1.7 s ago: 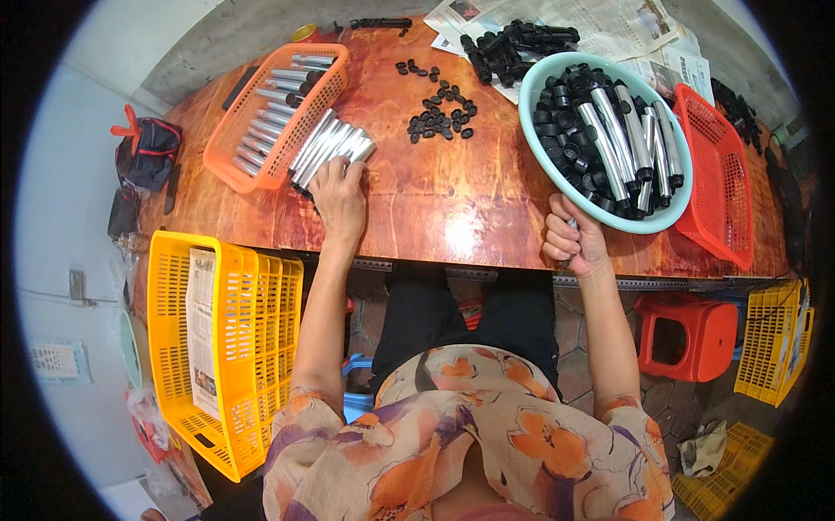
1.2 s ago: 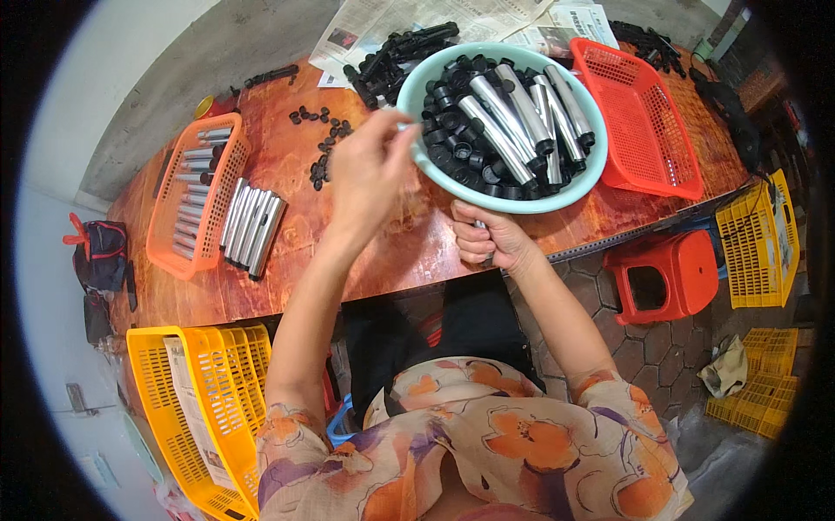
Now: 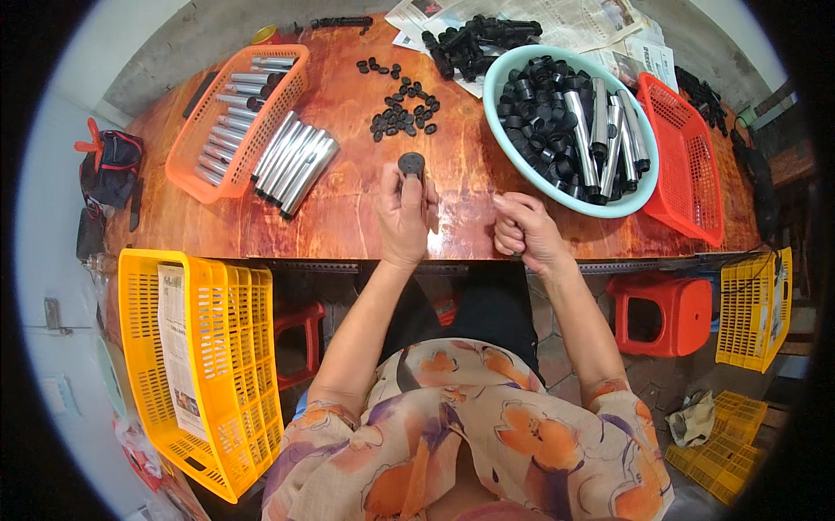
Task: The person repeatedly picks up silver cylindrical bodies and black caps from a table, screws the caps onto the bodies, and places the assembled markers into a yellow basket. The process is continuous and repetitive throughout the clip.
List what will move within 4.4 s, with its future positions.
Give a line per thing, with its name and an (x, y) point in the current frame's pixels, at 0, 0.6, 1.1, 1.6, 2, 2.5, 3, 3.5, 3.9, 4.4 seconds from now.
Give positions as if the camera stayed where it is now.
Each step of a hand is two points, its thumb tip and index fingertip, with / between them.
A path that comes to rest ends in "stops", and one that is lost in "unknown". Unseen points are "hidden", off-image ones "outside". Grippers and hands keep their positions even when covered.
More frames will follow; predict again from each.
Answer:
steel cylindrical hand tool: (514, 236) (442, 141) (448, 143) (452, 140) (454, 139) (453, 141) (450, 131) (434, 141) (433, 144) (459, 145)
silver tube with black cap: (411, 177) (419, 194) (422, 192) (424, 190) (427, 190) (428, 190) (428, 187) (425, 197) (426, 202) (432, 197)
left hand: (404, 170)/(421, 171) (425, 201)/(427, 186) (429, 199)/(429, 186) (430, 197)/(429, 186) (433, 196)/(432, 186) (435, 195)/(433, 186) (443, 189)/(432, 181) (440, 195)/(428, 174) (447, 202)/(424, 178) (450, 207)/(435, 183)
right hand: (502, 195)/(518, 219) (437, 71)/(450, 98) (440, 76)/(452, 97) (445, 75)/(458, 99) (450, 75)/(455, 94) (451, 72)/(452, 90) (422, 81)/(427, 112) (389, 116)/(402, 138) (395, 117)/(406, 139) (465, 76)/(470, 108)

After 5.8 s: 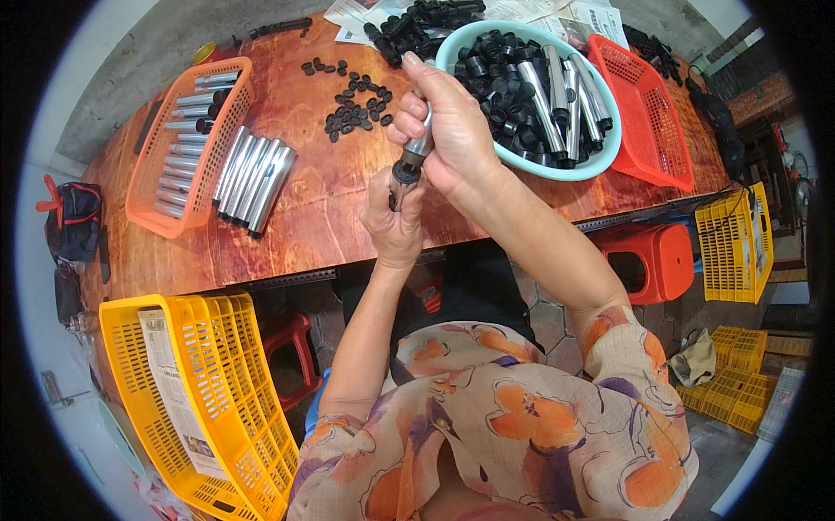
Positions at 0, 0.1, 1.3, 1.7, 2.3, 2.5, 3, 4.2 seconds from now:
steel cylindrical hand tool: (421, 130) (422, 130) (426, 127) (422, 124) (406, 122) (412, 126) (391, 179) (476, 129)
silver tube with black cap: (402, 184) (402, 184) (402, 181) (399, 180) (395, 182) (401, 186) (396, 222) (433, 189)
left hand: (423, 189)/(402, 173) (422, 189)/(402, 173) (425, 184)/(403, 170) (418, 181)/(400, 169) (418, 182)/(397, 170) (425, 181)/(399, 171) (437, 205)/(424, 180) (444, 204)/(437, 203)
right hand: (413, 59)/(418, 79) (414, 58)/(419, 79) (424, 56)/(432, 84) (401, 60)/(408, 94) (361, 95)/(374, 113) (366, 100)/(379, 120) (344, 194)/(367, 199) (488, 56)/(493, 107)

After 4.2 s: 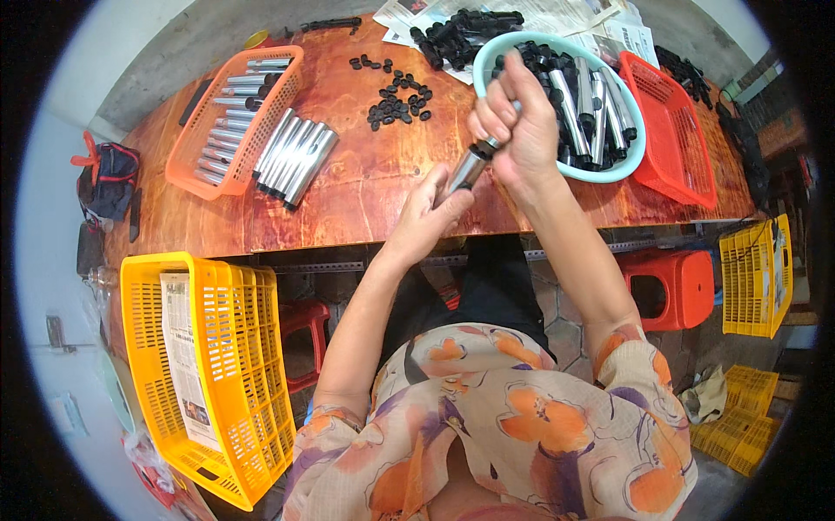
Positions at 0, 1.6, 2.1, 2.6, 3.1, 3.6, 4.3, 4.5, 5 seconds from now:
steel cylindrical hand tool: (504, 120) (511, 187) (509, 188) (515, 185) (459, 114) (457, 116) (451, 111) (456, 112) (468, 113)
silver tube with black cap: (463, 177) (292, 156) stops
silver tube with black cap: (570, 116) (570, 116) (562, 91) (432, 140) (421, 164) (429, 163) (436, 164) stops
left hand: (472, 193)/(466, 193) (493, 81)/(481, 60) (557, 52)/(545, 48) (435, 138)/(448, 134) (433, 166)/(436, 162) (439, 164)/(435, 165) (450, 163)/(444, 165) (446, 162)/(445, 162) (454, 158)/(446, 158)
right hand: (516, 56)/(520, 101) (490, 172)/(496, 186) (485, 169)/(485, 180) (489, 165)/(497, 183) (463, 41)/(462, 70) (455, 51)/(466, 81) (442, 52)/(450, 68) (445, 51)/(459, 71) (457, 56)/(464, 72)

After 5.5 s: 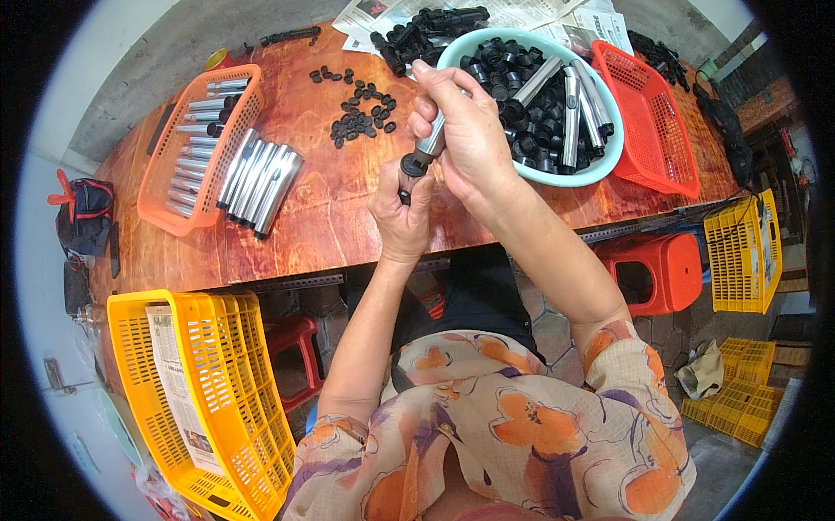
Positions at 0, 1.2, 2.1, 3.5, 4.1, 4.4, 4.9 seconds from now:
steel cylindrical hand tool: (437, 128) (413, 138) (453, 145) (484, 200) (473, 202) (468, 204) (463, 205)
silver tube with black cap: (410, 177) (404, 191) (440, 195) (236, 172) (245, 166) (247, 164) (240, 170)
silver tube with black cap: (534, 85) (534, 85) (534, 85) (534, 85) (534, 85) (534, 85) (543, 69)
left hand: (432, 173)/(416, 170) (429, 180)/(411, 173) (464, 216)/(451, 199) (281, 163)/(260, 153) (256, 157)/(246, 135) (272, 139)/(260, 113) (543, 89)/(534, 60)
right hand: (423, 66)/(429, 86) (366, 131)/(390, 132) (437, 91)/(453, 137) (453, 178)/(467, 200) (447, 189)/(458, 205) (441, 194)/(446, 213) (435, 194)/(440, 211)

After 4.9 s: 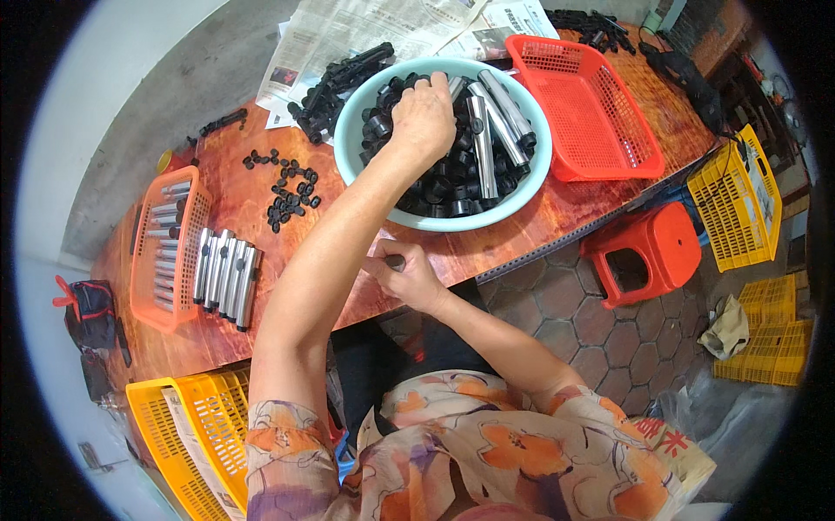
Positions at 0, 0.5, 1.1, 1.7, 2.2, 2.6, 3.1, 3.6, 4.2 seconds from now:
steel cylindrical hand tool: (394, 264) (404, 262) (288, 239) (286, 236) (281, 235) (267, 247) (255, 254) (260, 254) (247, 287)
silver tube with black cap: (450, 94) (270, 211) (292, 282) (292, 282) (289, 280) (292, 277) (299, 273) (307, 277) (319, 296)
left hand: (455, 116)/(437, 88) (286, 207)/(292, 202) (311, 283)/(312, 274) (314, 277)/(306, 270) (313, 274)/(303, 275) (313, 268)/(301, 266) (320, 262)/(306, 272) (324, 261)/(308, 268) (347, 273)/(335, 273)
right hand: (362, 263)/(374, 275) (374, 259)/(388, 271) (258, 164)/(282, 199) (257, 177)/(268, 200) (248, 180)/(264, 193) (227, 200)/(247, 214) (214, 224)/(238, 237) (222, 239)/(245, 249) (223, 301)/(248, 305)

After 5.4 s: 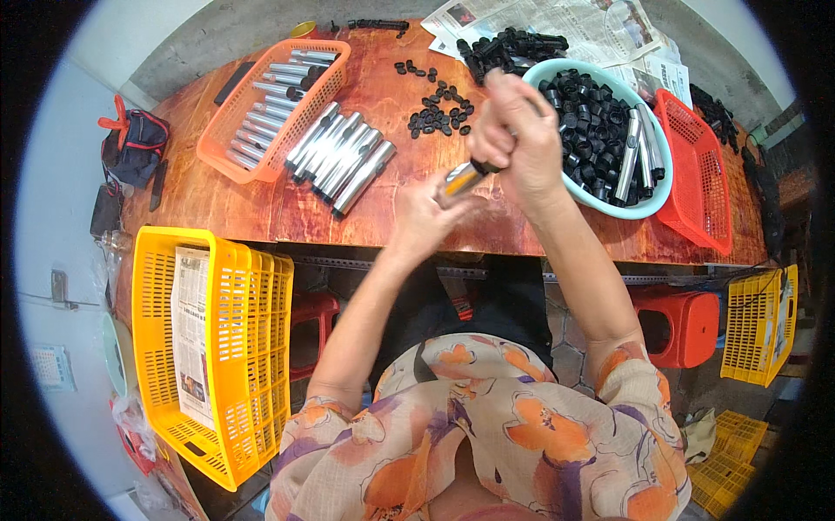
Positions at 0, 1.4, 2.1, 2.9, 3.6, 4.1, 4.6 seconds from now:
steel cylindrical hand tool: (511, 133) (517, 215) (527, 218) (500, 154) (511, 154) (517, 155) (518, 153)
silver tube with black cap: (461, 182) (342, 157) stops
silver tube with black cap: (628, 159) (628, 159) (510, 139) (470, 195) (476, 191) stops
left hand: (477, 199)/(460, 185) (612, 138)/(594, 115) (515, 132)/(511, 122) (489, 200)/(475, 191) (495, 194)/(477, 190) stops
right hand: (497, 77)/(503, 117) (494, 201)/(498, 213) (502, 202)/(503, 215) (508, 102)/(506, 116) (523, 103)/(516, 111) (531, 102)/(524, 111) (535, 100)/(526, 112)

